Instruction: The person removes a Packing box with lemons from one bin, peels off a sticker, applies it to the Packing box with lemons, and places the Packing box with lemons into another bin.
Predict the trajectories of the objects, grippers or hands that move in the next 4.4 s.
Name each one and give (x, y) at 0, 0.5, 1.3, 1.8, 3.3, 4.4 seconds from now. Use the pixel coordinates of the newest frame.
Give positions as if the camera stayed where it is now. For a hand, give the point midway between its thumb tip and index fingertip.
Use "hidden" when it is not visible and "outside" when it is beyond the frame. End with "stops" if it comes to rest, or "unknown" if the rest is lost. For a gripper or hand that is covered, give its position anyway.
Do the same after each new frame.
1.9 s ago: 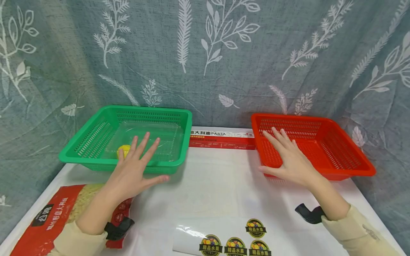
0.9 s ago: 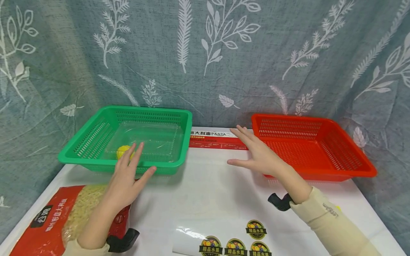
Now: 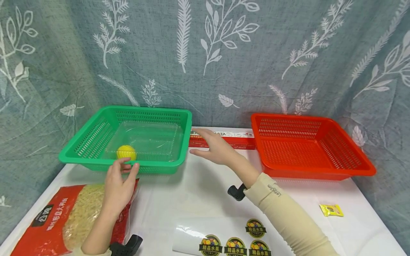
right hand: (184, 140) (168, 140) (154, 137) (155, 135) (154, 139) (151, 134)

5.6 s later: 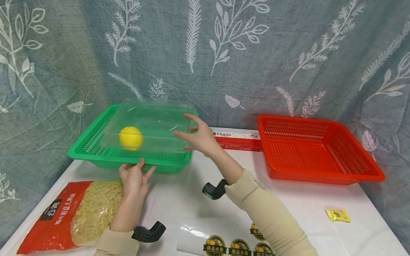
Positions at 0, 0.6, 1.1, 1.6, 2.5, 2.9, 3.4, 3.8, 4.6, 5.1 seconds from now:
clear plastic box with a lemon: (151, 127) (165, 132) (188, 138) (209, 147) (233, 167) (235, 171) (233, 173) (231, 173) stops
right hand: (172, 123) (192, 128) (215, 135) (237, 146) (260, 165) (259, 170) (255, 172) (252, 173) (249, 170) (249, 169)

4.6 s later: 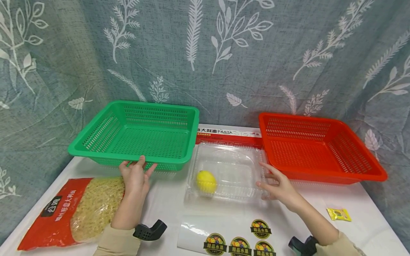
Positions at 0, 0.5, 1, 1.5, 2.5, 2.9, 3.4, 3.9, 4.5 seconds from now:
left hand: (132, 155) (132, 155) (138, 156) (154, 168) (204, 192) (223, 212) (234, 223) stops
right hand: (248, 172) (248, 170) (253, 169) (263, 178) (263, 202) (260, 209) (255, 217) stops

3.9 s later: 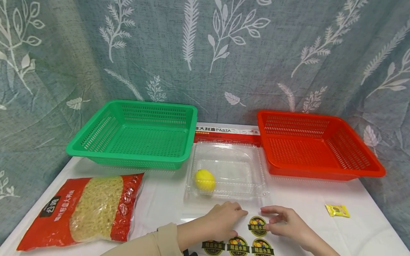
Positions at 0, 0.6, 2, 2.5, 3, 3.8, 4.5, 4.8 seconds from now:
round black and gold fruit sticker: (258, 226) (257, 226) (262, 222) (260, 214) (256, 205) (243, 184) (232, 161) (229, 159)
left hand: (234, 222) (234, 223) (233, 223) (235, 215) (236, 201) (225, 177) (216, 157) (214, 155)
right hand: (252, 215) (251, 215) (256, 212) (256, 208) (251, 204) (241, 180) (232, 160) (228, 158)

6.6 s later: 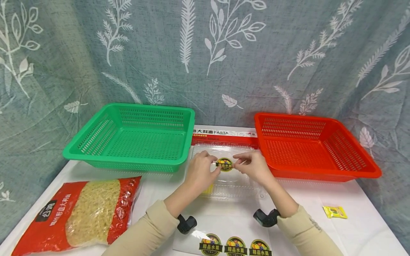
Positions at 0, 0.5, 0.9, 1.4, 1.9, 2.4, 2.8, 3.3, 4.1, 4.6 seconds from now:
left hand: (210, 163) (206, 161) (203, 161) (195, 164) (190, 166) stops
right hand: (225, 161) (229, 159) (235, 158) (245, 160) (262, 164) (283, 169) (295, 171) (306, 174) (314, 168) (314, 167)

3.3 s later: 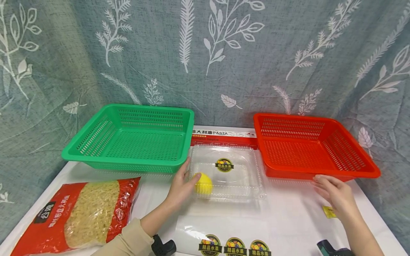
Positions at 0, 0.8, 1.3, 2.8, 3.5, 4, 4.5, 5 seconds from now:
clear plastic box with a lemon: (225, 174) (227, 174) (229, 173) (228, 189) (250, 152) (268, 136) (280, 131) (296, 133)
round black and gold fruit sticker: (224, 165) (226, 165) (228, 164) (227, 178) (250, 142) (265, 127) (277, 122) (293, 123)
left hand: (187, 163) (187, 165) (187, 164) (181, 173) (203, 138) (223, 124) (236, 121) (255, 122)
right hand: (305, 174) (313, 168) (313, 167) (313, 171) (313, 169) stops

